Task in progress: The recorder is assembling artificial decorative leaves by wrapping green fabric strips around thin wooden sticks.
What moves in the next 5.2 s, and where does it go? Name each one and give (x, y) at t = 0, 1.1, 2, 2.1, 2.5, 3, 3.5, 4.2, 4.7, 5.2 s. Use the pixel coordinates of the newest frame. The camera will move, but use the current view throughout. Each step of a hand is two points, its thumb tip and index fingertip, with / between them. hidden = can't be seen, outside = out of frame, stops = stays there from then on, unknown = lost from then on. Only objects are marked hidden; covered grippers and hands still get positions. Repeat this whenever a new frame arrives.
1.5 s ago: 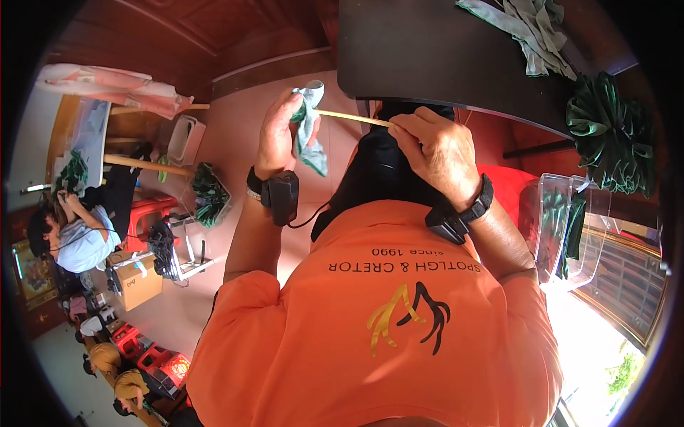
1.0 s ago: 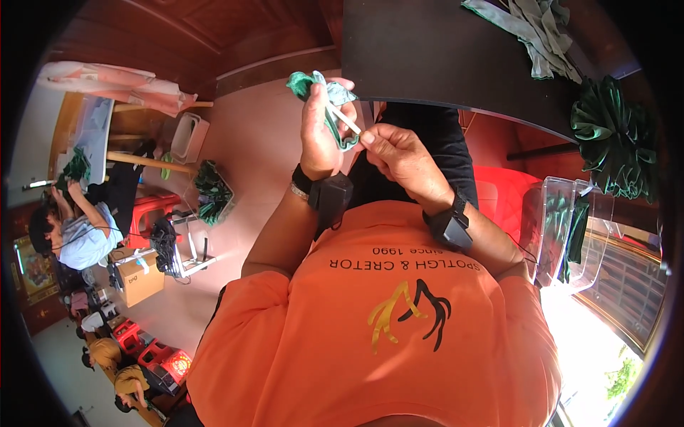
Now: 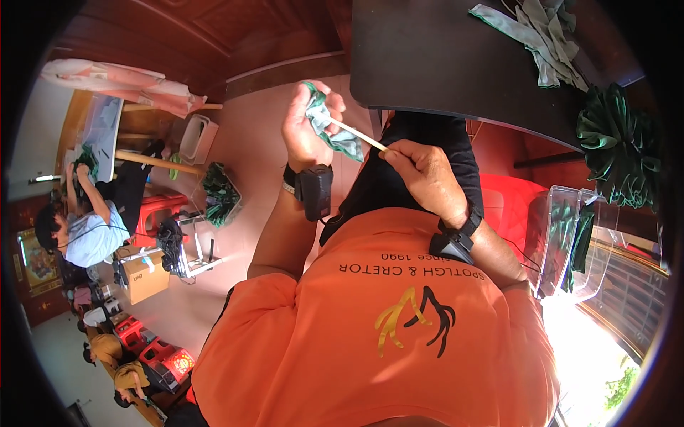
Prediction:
green velvet fabric piece: (324, 121) (322, 124) (336, 84) (353, 89) (358, 105) (369, 96) (364, 111) (360, 119) (356, 122) (349, 130)
thin wooden stick: (359, 135) (362, 134) (370, 126) (379, 130) (385, 136) (399, 128) (396, 141) (388, 147) (386, 151) (391, 153)
left hand: (299, 86)/(324, 92) (296, 81)/(334, 100) (347, 94)/(364, 98) (372, 106)/(379, 108) (362, 108)/(382, 112) (346, 102)/(352, 84) (322, 94)/(335, 86) (331, 95)/(332, 90) (318, 92)/(327, 95) (314, 98)/(320, 106)
right hand: (393, 153)/(390, 153) (396, 157)/(393, 165) (390, 151)/(381, 161) (391, 146)/(384, 155) (394, 146)/(388, 152) (403, 140)/(400, 143) (406, 151)/(401, 157) (396, 157)/(391, 167) (397, 160)/(392, 172) (403, 160)/(402, 167)

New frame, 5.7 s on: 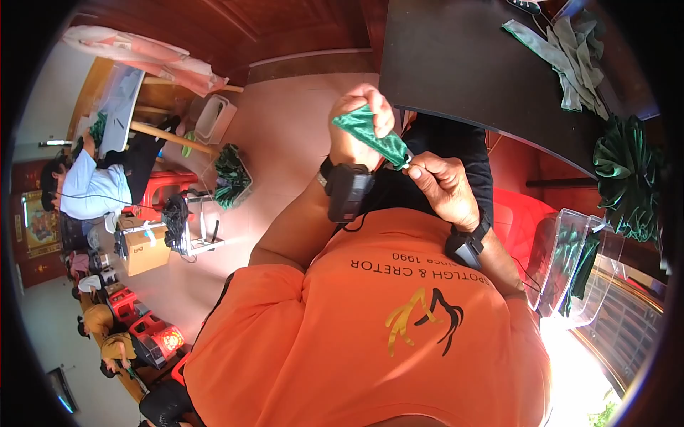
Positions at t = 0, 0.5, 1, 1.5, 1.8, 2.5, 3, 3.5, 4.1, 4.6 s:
green velvet fabric piece: (373, 137) (375, 127) (398, 111) (402, 122) (392, 162) (393, 215) (392, 180) (402, 137) (360, 128) (379, 124)
thin wooden stick: (406, 165) (399, 155) (422, 147) (433, 169) (425, 196) (424, 231) (432, 211) (435, 173) (404, 156) (421, 149)
left hand: (367, 98)/(370, 109) (350, 90)/(356, 96) (373, 90)/(375, 94) (340, 109)/(348, 105) (341, 125)/(376, 105) (364, 195)/(368, 170) (339, 147)/(357, 145) (418, 177)/(417, 149) (374, 175)/(370, 165) (394, 169)/(406, 154)
right hand: (410, 172)/(409, 175) (409, 162)/(406, 173) (426, 154)/(419, 165) (445, 176)/(432, 191) (443, 200)/(429, 215) (424, 241)/(428, 241) (441, 221)/(435, 226) (440, 183)/(430, 186) (414, 168)/(404, 174) (430, 162)/(420, 166)

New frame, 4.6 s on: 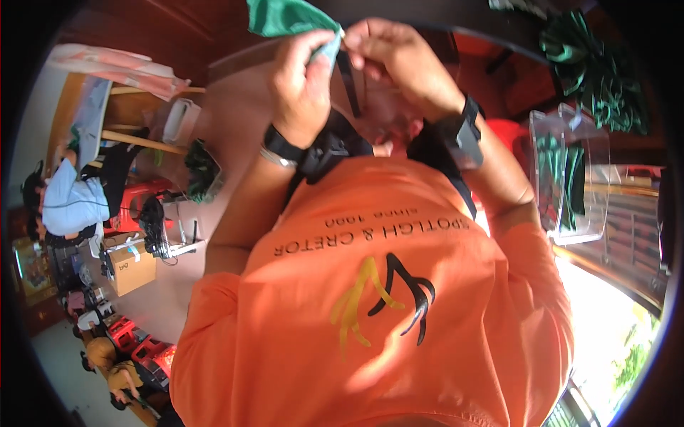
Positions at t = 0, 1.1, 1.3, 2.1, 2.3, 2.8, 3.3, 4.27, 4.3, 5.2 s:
green velvet fabric piece: (297, 19) (323, 28) (333, 27) (342, 68) (334, 82) (314, 75) (307, 76) (322, 67) (323, 65) (310, 59)
thin wooden stick: (342, 33) hidden hidden (342, 13) (331, 17) (298, 32) (309, 49) (342, 71) stops
left hand: (322, 56)/(328, 39) (357, 63)/(358, 53) (363, 62)/(366, 48) (339, 60)/(348, 51) (329, 65)/(345, 59) (302, 63)/(301, 64) (294, 74)/(299, 68) (302, 65)/(306, 56) (303, 65)/(306, 56) (269, 32)/(295, 34)
right hand: (353, 42)/(346, 51) (370, 39)/(369, 44) (378, 40)/(377, 42) (368, 44)/(350, 30) (344, 47)/(333, 49) (319, 58)/(318, 59) (334, 70)/(337, 66) (374, 78)/(373, 79) (373, 78)/(374, 79) (350, 74)/(341, 85)

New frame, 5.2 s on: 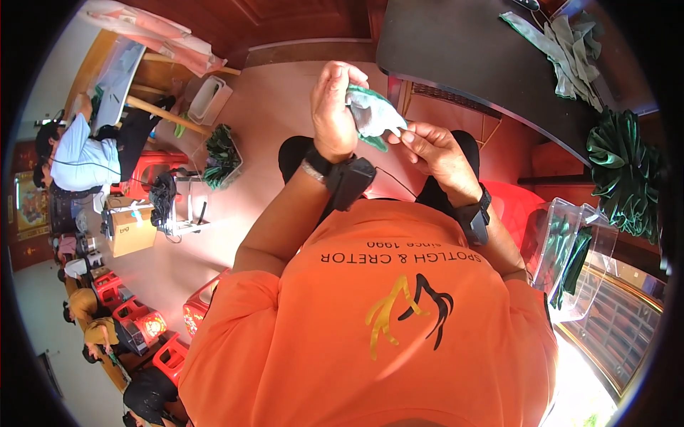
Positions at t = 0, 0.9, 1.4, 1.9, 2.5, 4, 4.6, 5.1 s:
green velvet fabric piece: (371, 113) (340, 100) (375, 104) (341, 94) (363, 98) (382, 94) (353, 94) (355, 73)
thin wooden stick: (401, 129) (382, 113) (381, 128) (373, 107) (383, 122) (402, 130) (377, 114) (376, 100)
left hand: (334, 69)/(361, 77) (315, 64)/(330, 73) (366, 87)/(362, 76) (316, 63)/(336, 63) (374, 90)/(374, 75) (395, 110)/(402, 106) (362, 105)/(369, 107) (64, 176)/(66, 171)
right hand: (405, 134)/(392, 142) (412, 134)/(406, 134) (397, 140)/(385, 148) (404, 133)/(397, 137) (399, 138)/(388, 144) (409, 127)/(398, 135) (387, 123)/(377, 130) (385, 109)/(373, 117)

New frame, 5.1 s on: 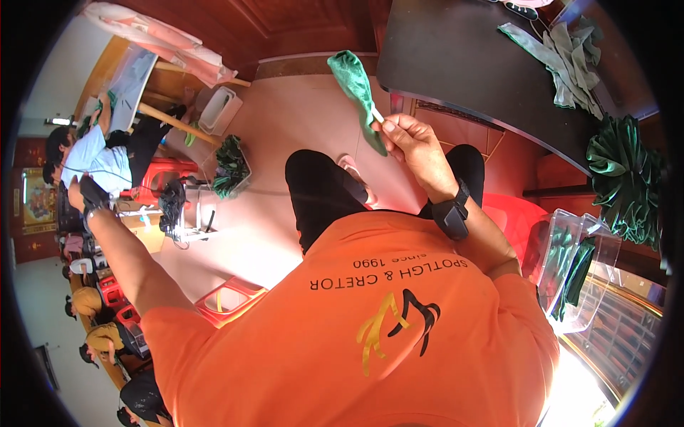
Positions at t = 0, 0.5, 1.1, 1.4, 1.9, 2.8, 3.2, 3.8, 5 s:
green velvet fabric piece: (357, 90) (348, 92) (369, 86) (384, 70) (375, 71) (390, 101) (393, 91) (387, 94) (386, 113)
thin wooden stick: (377, 115) (376, 114) (390, 118) (411, 118) (404, 111) (415, 127) (418, 130) (418, 129) (411, 141)
left hand: (78, 173)/(81, 169) (306, 81)/(329, 60) (348, 78)/(363, 67) (359, 57)/(373, 50) (345, 53)/(360, 47) (355, 72)/(365, 67) (361, 75)/(368, 77) (359, 83)/(374, 80) (360, 89)/(371, 94)
right hand: (385, 124)/(374, 132) (383, 128)/(375, 126) (397, 131)/(388, 139) (419, 125)/(408, 134) (415, 121)/(403, 134) (424, 140)/(414, 143) (423, 141)/(412, 139) (420, 138)/(409, 138) (416, 149)/(407, 151)

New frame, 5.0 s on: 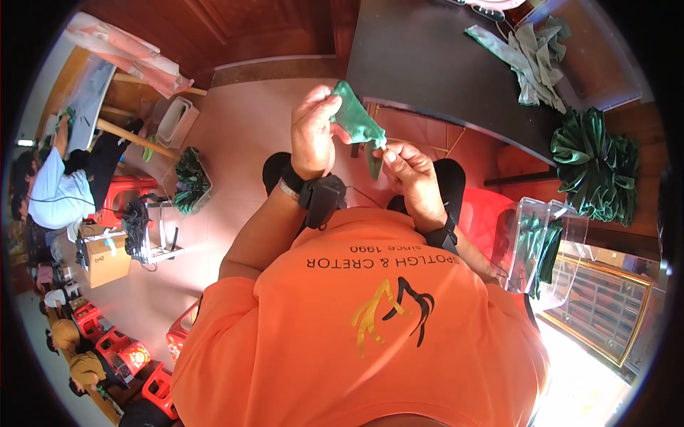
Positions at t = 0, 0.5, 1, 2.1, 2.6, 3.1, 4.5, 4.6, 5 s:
green velvet fabric piece: (358, 121) (354, 116) (351, 124) (335, 138) (334, 151) (353, 109) (359, 119) stops
thin wooden stick: (383, 147) (382, 144) (379, 146) (364, 150) (367, 165) (385, 138) (383, 137) (383, 141) (374, 147)
left hand: (333, 97)/(343, 102) (328, 91)/(340, 94) (330, 106)/(337, 112) (297, 63)/(324, 68) (296, 63)/(330, 79) (298, 86)/(337, 84) (328, 86)/(345, 80) (328, 88)/(345, 83) (341, 97)/(351, 96)
right hand: (389, 155)/(379, 158) (388, 153)/(379, 159) (384, 151)/(375, 155) (371, 155)/(360, 165) (372, 168)/(363, 165) (389, 146)/(386, 142) (387, 149)/(382, 144) (388, 150)/(382, 146) (378, 153)/(368, 160)

